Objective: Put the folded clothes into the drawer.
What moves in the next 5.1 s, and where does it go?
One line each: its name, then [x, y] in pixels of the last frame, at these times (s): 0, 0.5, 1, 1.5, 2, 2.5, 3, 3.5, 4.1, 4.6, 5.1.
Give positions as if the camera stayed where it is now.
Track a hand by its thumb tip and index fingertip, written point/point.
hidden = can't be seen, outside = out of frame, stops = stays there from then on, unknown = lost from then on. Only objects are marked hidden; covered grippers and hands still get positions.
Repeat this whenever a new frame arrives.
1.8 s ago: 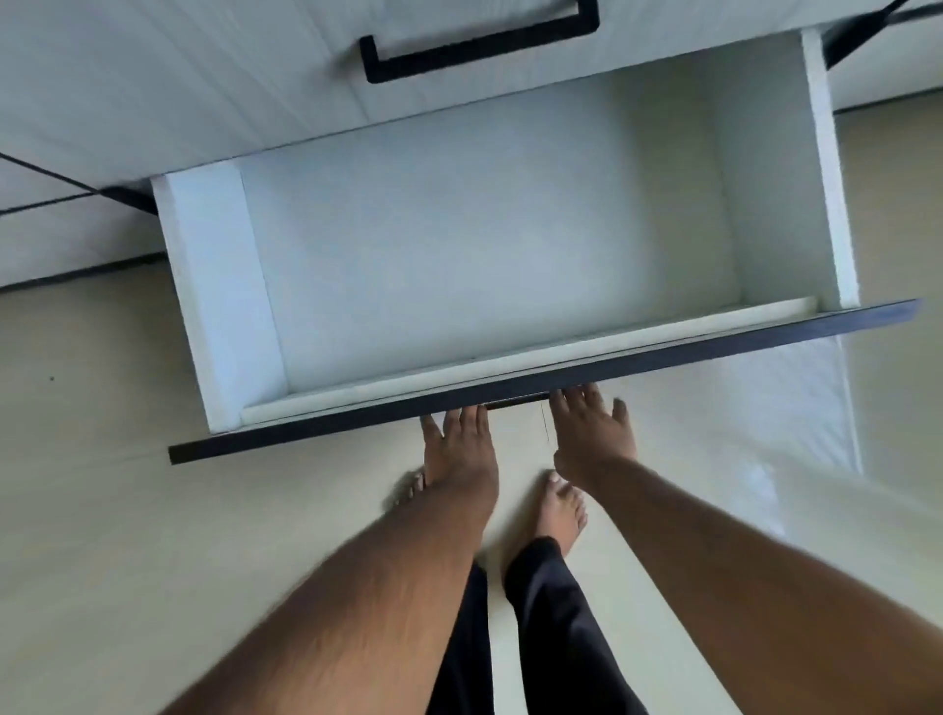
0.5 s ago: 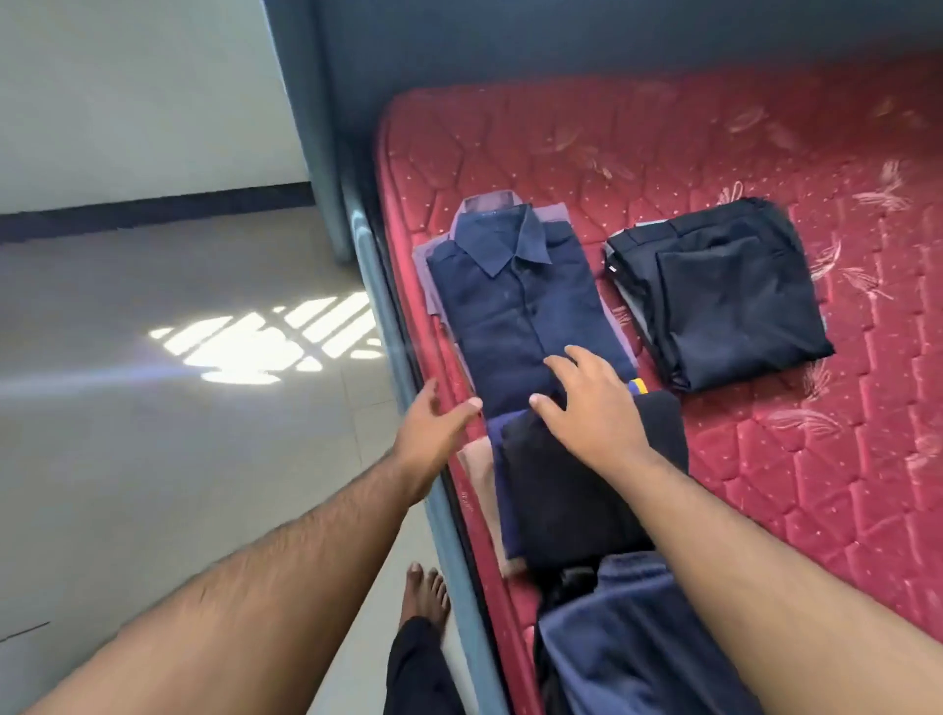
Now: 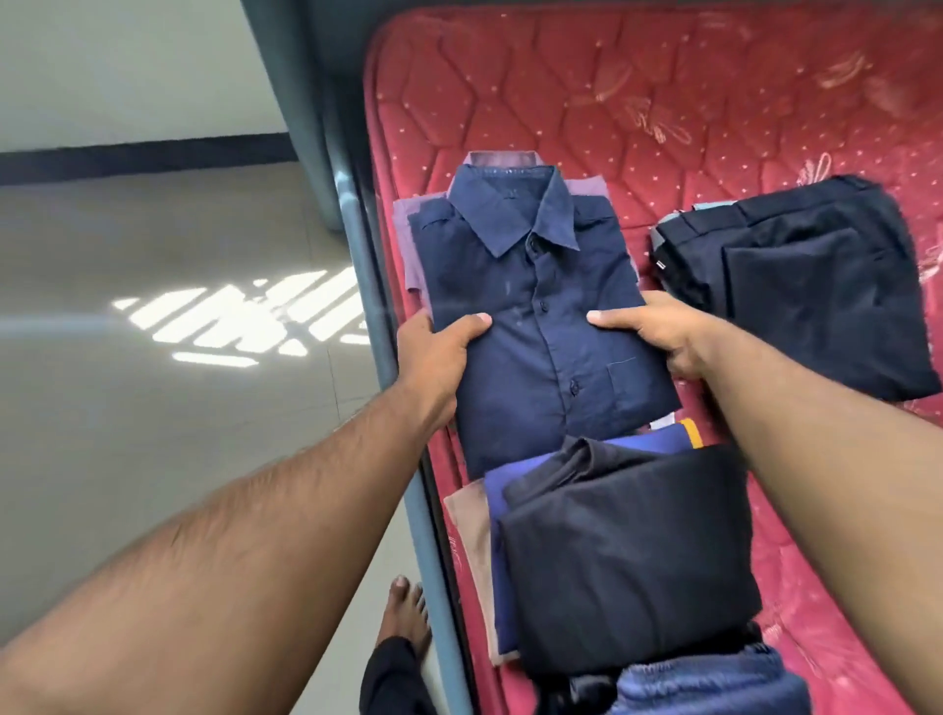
folded navy and purple collared shirts: [538, 317] outside outside outside outside stops
folded black, blue and beige T-shirts: [619, 553] hidden hidden hidden hidden [606, 542] [545, 553] outside outside outside outside
left hand: [492, 322]/[481, 311] outside outside outside outside [528, 538]/[444, 480] [456, 546]/[442, 524] outside outside outside outside
right hand: [586, 321]/[586, 314] outside outside outside outside [622, 385]/[617, 389] [603, 441]/[586, 497] outside outside outside outside

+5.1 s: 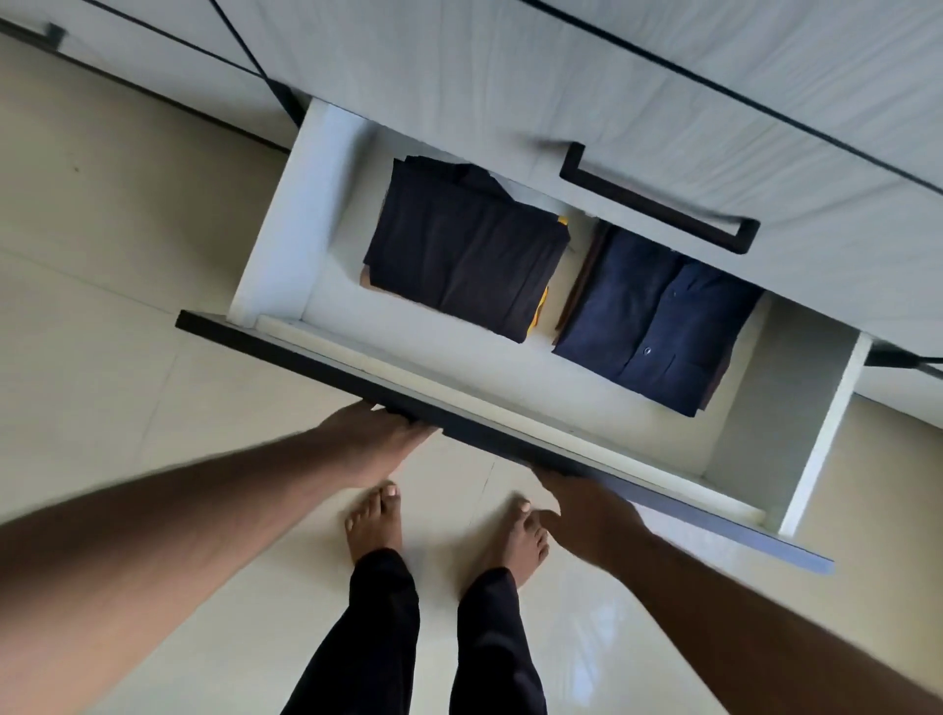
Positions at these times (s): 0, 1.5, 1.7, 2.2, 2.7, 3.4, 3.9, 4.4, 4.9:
deep white drawer with black handle: [648, 170] [627, 278] [577, 432] [551, 536] [577, 466] stops
folded blue and black elastic-waist pants: outside outside outside outside outside outside outside hidden [756, 513]
left hand: [403, 464]/[393, 459] [481, 464]/[514, 427] [396, 688]/[439, 630] outside/[384, 712] outside outside outside outside [650, 438]/[628, 365]
right hand: [534, 510]/[528, 454] [575, 534]/[585, 441] outside/[502, 651] outside outside outside outside outside [797, 432]/[812, 419]

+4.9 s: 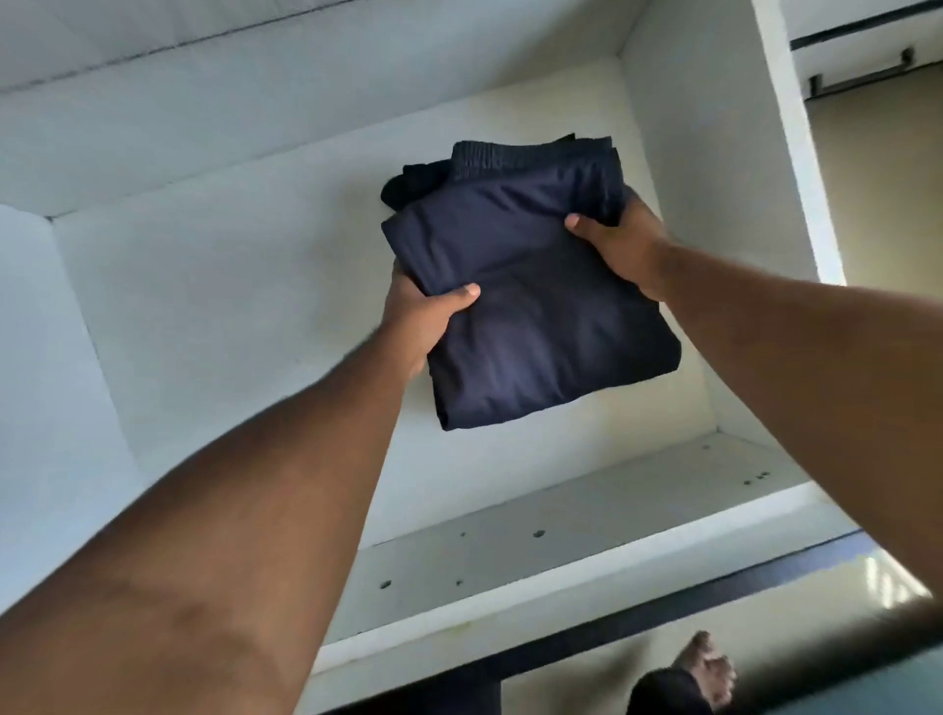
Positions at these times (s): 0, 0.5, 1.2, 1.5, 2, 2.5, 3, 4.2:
deep white drawer with black handle: [398, 346] [398, 346] [398, 346] [398, 346] [398, 346] [398, 346] [398, 346] [379, 303]
folded blue and black elastic-waist pants: [530, 288] [856, 296] stops
folded dark formal trousers: outside outside outside outside outside outside [729, 565] [137, 351]
left hand: [477, 294]/[434, 256] [868, 329]/[907, 208] outside outside outside outside outside/[730, 574] [318, 592]/[346, 500]
right hand: [563, 208]/[587, 188] outside outside outside outside outside outside [482, 555]/[447, 509]

